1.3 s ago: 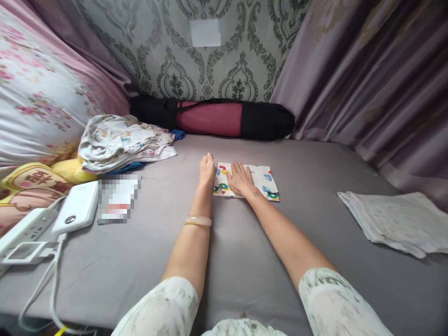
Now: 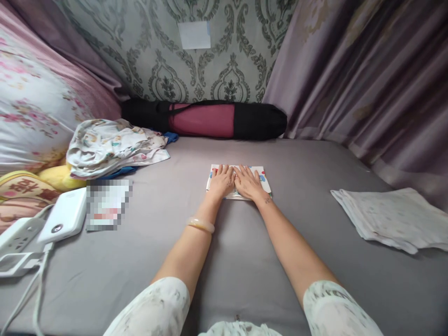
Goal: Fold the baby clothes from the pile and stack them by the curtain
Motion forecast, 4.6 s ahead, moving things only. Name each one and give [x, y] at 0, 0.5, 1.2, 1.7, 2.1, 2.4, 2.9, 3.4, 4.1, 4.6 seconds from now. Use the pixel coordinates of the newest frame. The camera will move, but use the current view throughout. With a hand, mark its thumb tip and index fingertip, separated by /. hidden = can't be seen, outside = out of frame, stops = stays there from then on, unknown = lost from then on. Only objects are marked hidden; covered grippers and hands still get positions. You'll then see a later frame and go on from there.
left hand: [234, 175]/[232, 168] [234, 174]/[231, 168] [229, 174]/[226, 167] [228, 174]/[222, 167] [237, 178]/[229, 170] [237, 178]/[229, 170] [229, 172]/[225, 170] [214, 179]/[208, 179] stops
right hand: [237, 177]/[234, 168] [241, 175]/[243, 167] [247, 175]/[250, 168] [249, 175]/[254, 167] [241, 178]/[244, 170] [241, 177]/[244, 169] [247, 173]/[247, 171] [261, 181]/[268, 181] [260, 180]/[263, 182] [258, 177]/[260, 178]

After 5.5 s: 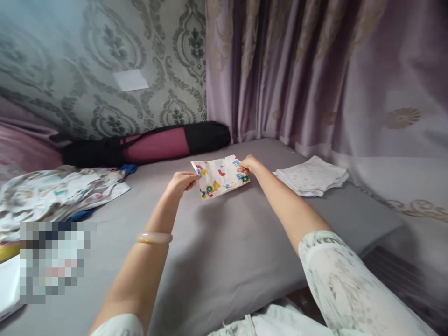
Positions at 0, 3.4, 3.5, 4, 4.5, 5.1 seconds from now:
white baby garment with colorful print: [221, 176] [315, 173] [319, 171] [315, 173] [270, 174] [270, 174]
right hand: [236, 166]/[239, 167] [314, 165]/[322, 166] [311, 163]/[319, 163] [306, 160]/[308, 161] [288, 172]/[287, 170] [284, 172]/[284, 171]

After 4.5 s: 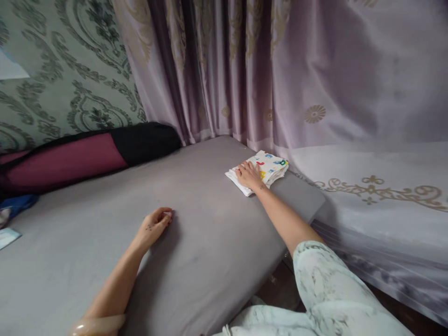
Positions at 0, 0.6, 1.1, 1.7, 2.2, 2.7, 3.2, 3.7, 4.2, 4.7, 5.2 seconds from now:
white lion-print baby shirt: hidden outside outside outside outside outside outside [81, 188] [126, 180] [138, 177] [136, 177]
left hand: [174, 213]/[173, 211] [173, 215]/[176, 212] [158, 211]/[163, 212] outside outside outside outside [26, 158]/[30, 162] [91, 156]/[91, 145] [108, 160]/[109, 142] [88, 158]/[81, 139]
right hand: [238, 170]/[239, 167] [234, 170]/[236, 169] [166, 198]/[166, 194] [136, 213]/[139, 205] [136, 213]/[140, 204] [137, 214]/[140, 205] [136, 214]/[139, 205] [126, 209]/[123, 208] [112, 214]/[103, 210] [121, 215]/[119, 200] [130, 196]/[128, 193]

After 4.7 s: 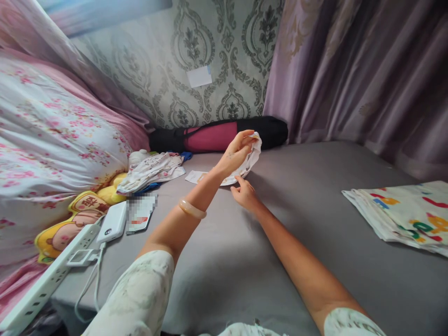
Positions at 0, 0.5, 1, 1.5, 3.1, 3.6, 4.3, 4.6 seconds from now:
white lion-print baby shirt: [242, 162] [238, 162] [251, 173] [260, 192] [256, 165] [253, 162] [251, 162] [246, 175]
left hand: [254, 146]/[257, 131] [241, 141]/[242, 126] [220, 141]/[218, 137] [231, 168]/[229, 169] [213, 132]/[213, 135] [217, 132]/[216, 135] [207, 127]/[208, 130] [187, 118]/[187, 123]
right hand: [233, 188]/[234, 177] [243, 177]/[241, 174] [275, 156]/[275, 153] [278, 172]/[277, 169] [285, 120]/[282, 124] [286, 122]/[286, 125] [291, 116]/[291, 120] [300, 115]/[295, 119]

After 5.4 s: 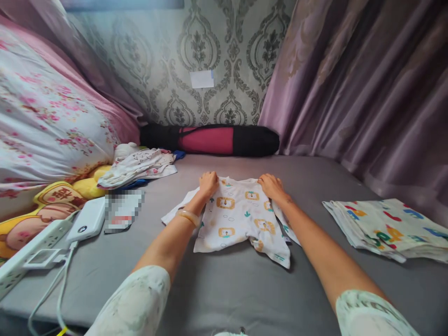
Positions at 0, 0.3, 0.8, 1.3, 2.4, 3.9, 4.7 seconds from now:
white lion-print baby shirt: [238, 215] [238, 211] [240, 205] [240, 206] [240, 202] [237, 199] [236, 199]
left hand: [215, 179]/[217, 179] [215, 176]/[216, 176] [217, 170]/[217, 171] [224, 172]/[223, 172] [232, 178]/[234, 174] [269, 187]/[266, 179] [270, 188]/[269, 182]
right hand: [260, 181]/[259, 182] [259, 179]/[258, 180] [255, 174]/[256, 175] [250, 172]/[250, 174] [283, 184]/[285, 189] [314, 181]/[313, 179] unknown

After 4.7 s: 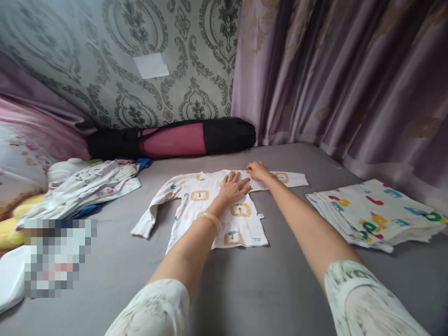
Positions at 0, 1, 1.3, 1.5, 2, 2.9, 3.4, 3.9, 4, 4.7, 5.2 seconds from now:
white lion-print baby shirt: [216, 206] [216, 206] [216, 206] [216, 206] [217, 207] [220, 206] [220, 206] [220, 206] [219, 206] [223, 206] [228, 205]
left hand: [250, 187]/[249, 179] [248, 186]/[245, 178] [247, 187]/[244, 180] [259, 213]/[254, 208] [264, 242]/[259, 241] [271, 249]/[269, 248] [217, 237]/[221, 225] [136, 219]/[135, 223] [145, 217]/[140, 222] [123, 197]/[119, 199] [123, 185]/[125, 184]

